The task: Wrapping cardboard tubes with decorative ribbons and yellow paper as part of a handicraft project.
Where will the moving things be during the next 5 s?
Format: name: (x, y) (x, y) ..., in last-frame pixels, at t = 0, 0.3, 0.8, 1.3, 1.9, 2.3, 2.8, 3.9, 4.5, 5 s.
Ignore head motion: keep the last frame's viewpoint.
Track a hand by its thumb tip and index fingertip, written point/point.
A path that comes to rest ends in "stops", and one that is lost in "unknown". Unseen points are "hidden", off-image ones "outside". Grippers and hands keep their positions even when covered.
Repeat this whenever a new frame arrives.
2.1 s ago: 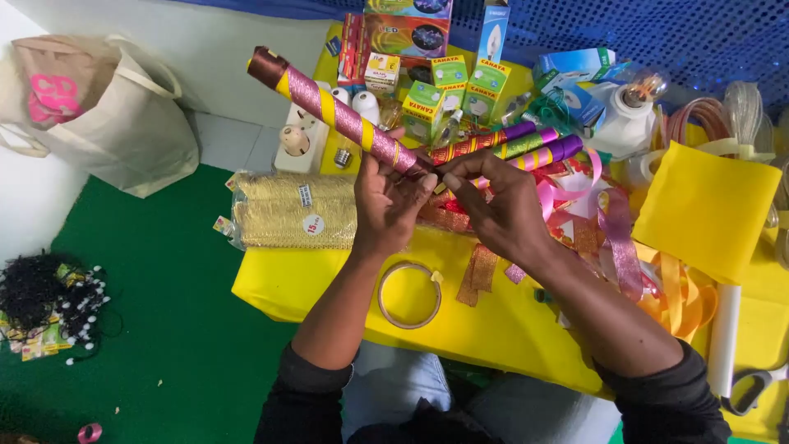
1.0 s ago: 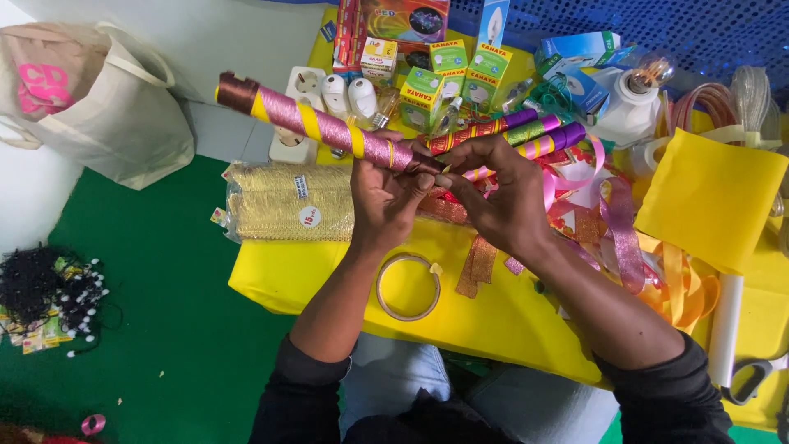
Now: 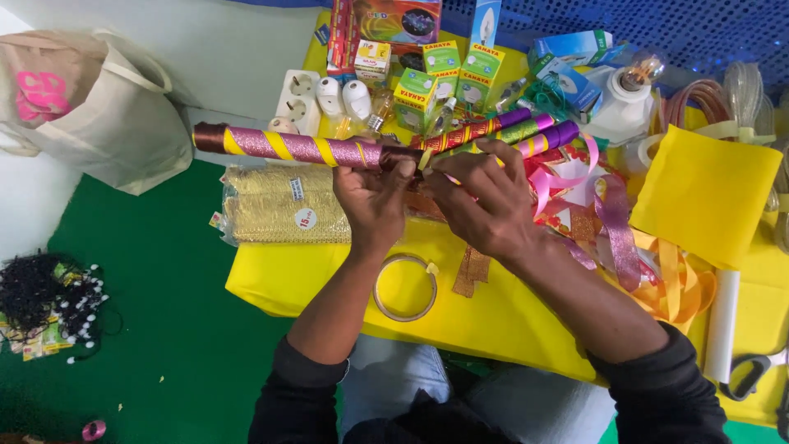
pink and yellow ribbon-wrapped tube with brown ends: (311, 149) (315, 156) (320, 164) (311, 163) (318, 186) (319, 186) (315, 180) (333, 185) (361, 165) (374, 174)
left hand: (411, 164)/(380, 145) (422, 167)/(399, 152) (421, 170)/(396, 145) (413, 167)/(390, 153) (425, 174)/(390, 160) (426, 183)/(391, 164) (424, 182)/(392, 173) (426, 176)/(392, 161) (431, 179)/(419, 157) (439, 184)/(431, 184)
right hand: (426, 184)/(428, 181) (429, 171)/(429, 175) (437, 170)/(437, 172) (429, 175)/(434, 160) (427, 178)/(431, 173) (429, 189)/(442, 171) (424, 194)/(432, 185) (442, 177)/(443, 148) (462, 162)/(466, 146) (458, 165)/(460, 147)

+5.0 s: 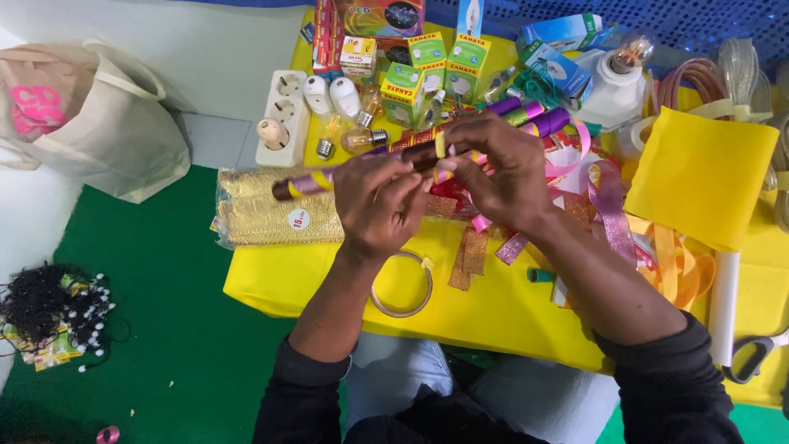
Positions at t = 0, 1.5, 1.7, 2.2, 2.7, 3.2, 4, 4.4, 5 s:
pink and yellow ribbon-wrapped tube with brown ends: (360, 171) (355, 146) (369, 167) (399, 158) (411, 165) (408, 166) (401, 176) (399, 183) (402, 166)
left hand: (426, 178)/(418, 179) (332, 149)/(351, 132) (322, 128)/(355, 118) (348, 114)/(358, 106) (356, 126)/(350, 94) (335, 125)/(348, 87) (324, 144)/(337, 116) (326, 159)/(333, 120) (317, 139)/(320, 96)
right hand: (444, 158)/(445, 140) (412, 199)/(401, 173) (397, 231)/(391, 173) (417, 197)/(404, 175) (418, 192)/(410, 159) (412, 192)/(402, 167) (421, 195)/(401, 179) (419, 199)/(395, 184) (418, 195)/(411, 148)

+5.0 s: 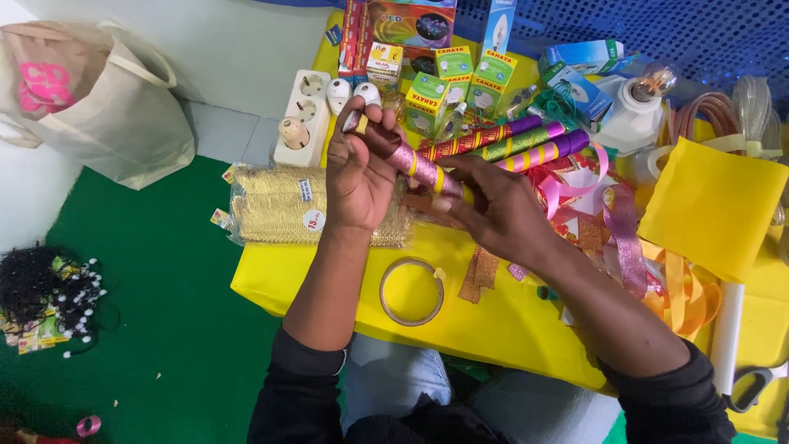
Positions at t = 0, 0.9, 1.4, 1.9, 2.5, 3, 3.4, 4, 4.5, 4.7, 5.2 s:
left hand: (350, 144)/(356, 101) (357, 151)/(369, 104) (356, 152)/(367, 110) (351, 156)/(364, 116) (348, 149)/(362, 108) (345, 149)/(360, 111) (345, 145)/(362, 113) (345, 147)/(359, 112) (348, 145)/(366, 117) (347, 137)/(365, 108) (358, 129)/(362, 94)
right hand: (445, 207)/(442, 160) (449, 200)/(436, 181) (451, 200)/(438, 176) (450, 205)/(427, 192) (443, 205)/(435, 176) (447, 210)/(428, 194) (452, 208)/(428, 188) (450, 207)/(425, 194) (446, 208)/(425, 193) (449, 205)/(430, 191) (448, 196)/(437, 173)

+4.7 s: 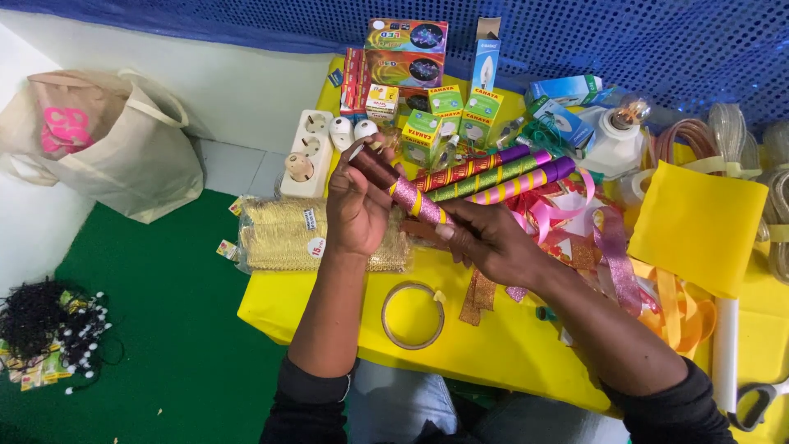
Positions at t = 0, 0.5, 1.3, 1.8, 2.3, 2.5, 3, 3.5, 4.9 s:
pink and yellow ribbon-wrapped tube with brown ends: (427, 211) (428, 198) (429, 203) (429, 209) (427, 211) (429, 214) (428, 218) (436, 207) (433, 191)
left hand: (347, 171)/(363, 144) (357, 163)/(360, 132) (357, 160)/(362, 134) (348, 177)/(362, 138) (354, 188)/(369, 146) (355, 191)/(371, 152) (352, 200)/(365, 170) (358, 187)/(368, 155) (356, 182)/(370, 155)
right hand: (443, 230)/(425, 217) (442, 222)/(431, 201) (443, 223)/(432, 202) (445, 227)/(432, 207) (447, 231)/(431, 217) (450, 233)/(433, 218) (450, 236)/(427, 217) (447, 230)/(432, 194) (456, 212)/(458, 184)

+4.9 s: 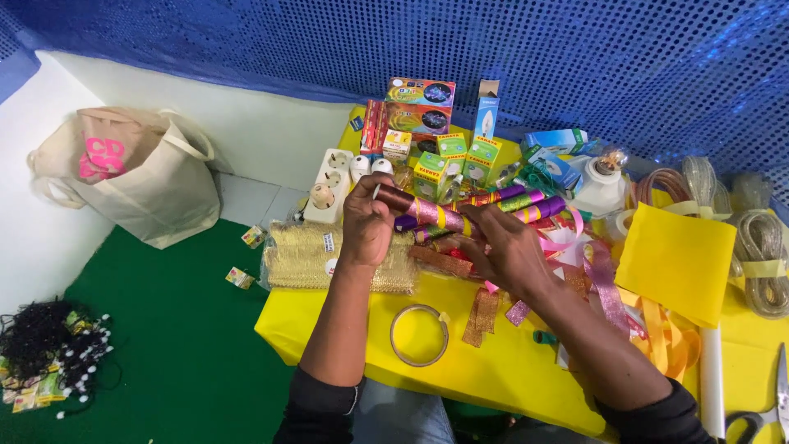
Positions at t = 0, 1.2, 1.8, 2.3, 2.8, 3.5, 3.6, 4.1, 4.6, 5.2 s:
left hand: (377, 206)/(388, 186) (365, 192)/(384, 175) (377, 196)/(381, 184) (382, 193)/(377, 174) (366, 196)/(373, 169) (389, 194)/(380, 171) (388, 194)/(378, 173) (389, 196)/(388, 176) (388, 198)/(395, 176) (399, 202)/(408, 186)
right hand: (461, 237)/(463, 213) (456, 243)/(441, 240) (460, 241)/(439, 245) (457, 242)/(439, 236) (455, 244)/(437, 237) (455, 245)/(438, 238) (447, 248)/(438, 226) (450, 247)/(442, 228) (453, 242)/(445, 224) (448, 246)/(440, 226)

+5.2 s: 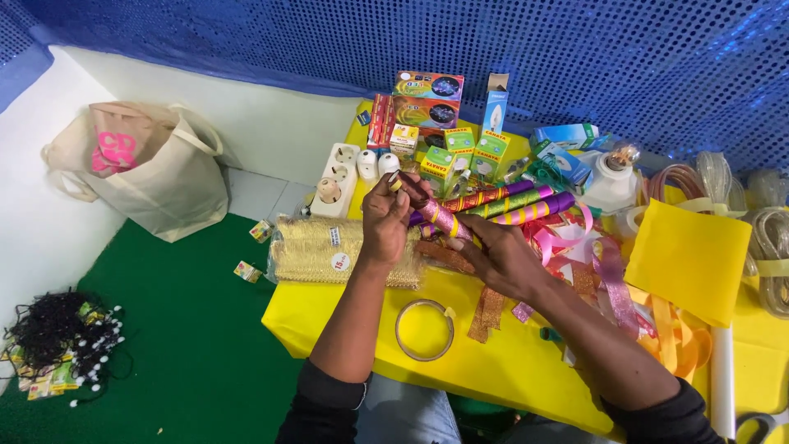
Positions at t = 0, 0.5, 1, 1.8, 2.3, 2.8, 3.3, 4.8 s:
pink and yellow ribbon-wrapped tube with brown ends: (449, 223) (450, 221) (454, 220) (472, 208) (480, 215) (471, 200) stops
left hand: (404, 196)/(413, 180) (407, 196)/(405, 181) (396, 193)/(412, 175) (448, 205)/(450, 196) (441, 214)/(445, 220) (427, 201)/(431, 191) (427, 201)/(433, 196) (435, 202)/(439, 187)
right hand: (453, 240)/(446, 220) (451, 240)/(449, 211) (460, 237)/(453, 211) (483, 220)/(477, 198) (494, 227)/(488, 208) (522, 214)/(518, 193) (531, 209)/(523, 189) (529, 215)/(520, 192)

